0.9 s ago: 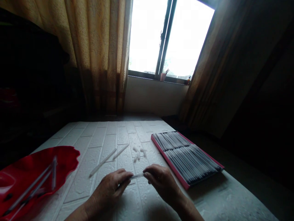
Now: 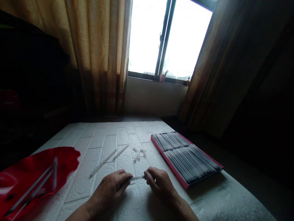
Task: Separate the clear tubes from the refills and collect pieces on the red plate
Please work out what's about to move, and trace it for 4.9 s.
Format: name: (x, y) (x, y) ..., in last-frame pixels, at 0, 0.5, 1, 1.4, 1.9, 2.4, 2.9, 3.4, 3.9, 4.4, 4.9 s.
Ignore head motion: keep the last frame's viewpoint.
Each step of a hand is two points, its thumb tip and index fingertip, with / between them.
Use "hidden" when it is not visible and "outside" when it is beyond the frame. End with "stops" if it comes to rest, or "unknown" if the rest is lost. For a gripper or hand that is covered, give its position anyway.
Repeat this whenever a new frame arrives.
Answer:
clear pen barrel: (134, 179) (134, 180) (134, 180) (132, 179) (135, 181) (152, 160) (147, 166) (141, 171) (139, 183) (139, 183) (195, 161)
left hand: (129, 180)/(134, 181) (129, 181)/(133, 183) (127, 182)/(133, 182) (127, 181)/(132, 180) (129, 184)/(132, 183) (131, 158)/(130, 157) (130, 160)/(130, 159) (128, 166)/(131, 165) (128, 179)/(130, 183) (128, 179)/(132, 183) (128, 177)/(133, 172)
right hand: (145, 172)/(146, 183) (145, 175)/(146, 187) (145, 175)/(146, 184) (145, 179)/(145, 181) (140, 187)/(137, 180) (155, 167)/(152, 164) (154, 171)/(148, 168) (150, 177)/(144, 175) (145, 187)/(149, 193) (144, 185)/(145, 190) (189, 160)/(186, 157)

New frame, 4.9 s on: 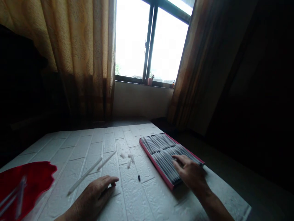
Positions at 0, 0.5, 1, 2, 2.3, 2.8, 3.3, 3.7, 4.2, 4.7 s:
clear pen barrel: (178, 161) (186, 156) hidden hidden hidden hidden hidden hidden hidden hidden
clear pen barrel: (85, 176) (85, 176) (85, 176) (91, 164) (95, 168) (103, 171) (107, 167) (107, 169) (113, 172) (100, 164)
thin black ink refill: hidden hidden hidden hidden hidden (147, 164) (129, 162) (129, 164) (123, 167) hidden
left hand: (112, 187)/(119, 181) (113, 188)/(119, 186) (109, 184)/(115, 185) (89, 168)/(90, 168) (93, 172)/(94, 171) (101, 176)/(105, 173) (99, 174)/(104, 169) (99, 175)/(105, 169) (104, 178)/(108, 174) (100, 170)/(103, 169)
right hand: (173, 161)/(171, 158) (182, 155)/(182, 154) (139, 171)/(137, 175) (159, 173)/(154, 174) (156, 176)/(150, 174) (154, 167)/(151, 168) (137, 165)/(132, 165) (139, 166)/(134, 166) (126, 166)/(127, 166) (137, 174)/(134, 170)

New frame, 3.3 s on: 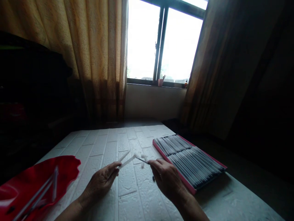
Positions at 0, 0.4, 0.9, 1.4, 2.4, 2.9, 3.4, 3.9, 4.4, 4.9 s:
clear pen barrel: (124, 164) (123, 166) (129, 170) (118, 161) (119, 166) (127, 169) (130, 172) (129, 172) (129, 174) (130, 174)
small black pen end cap: (153, 179) (153, 179) hidden hidden (155, 172) (141, 158) (141, 161) (141, 161) (142, 167) (142, 170)
left hand: (117, 170)/(121, 166) (117, 171)/(121, 166) (122, 174)/(125, 171) (119, 167)/(120, 165) (120, 169)/(121, 169) (124, 178)/(124, 178) (126, 181)/(126, 182) (126, 181)/(126, 182) (124, 180)/(125, 179) (124, 180)/(125, 182)
right hand: (152, 165)/(147, 164) (154, 166)/(149, 166) (142, 165)/(143, 165) (152, 174)/(148, 170) (153, 171)/(150, 169) (143, 155)/(142, 155) (142, 160)/(142, 159) (140, 161)/(140, 161) (141, 164)/(143, 172) (142, 169)/(141, 170)

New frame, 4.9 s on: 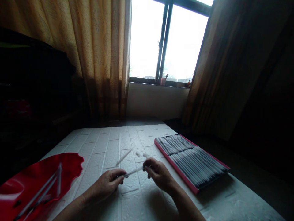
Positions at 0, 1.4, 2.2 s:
clear pen barrel: (132, 172) (136, 176) (215, 173)
small black pen end cap: (145, 168) (150, 173) hidden
right hand: (144, 167)/(144, 168) (150, 173)/(147, 171) (211, 169)/(210, 168)

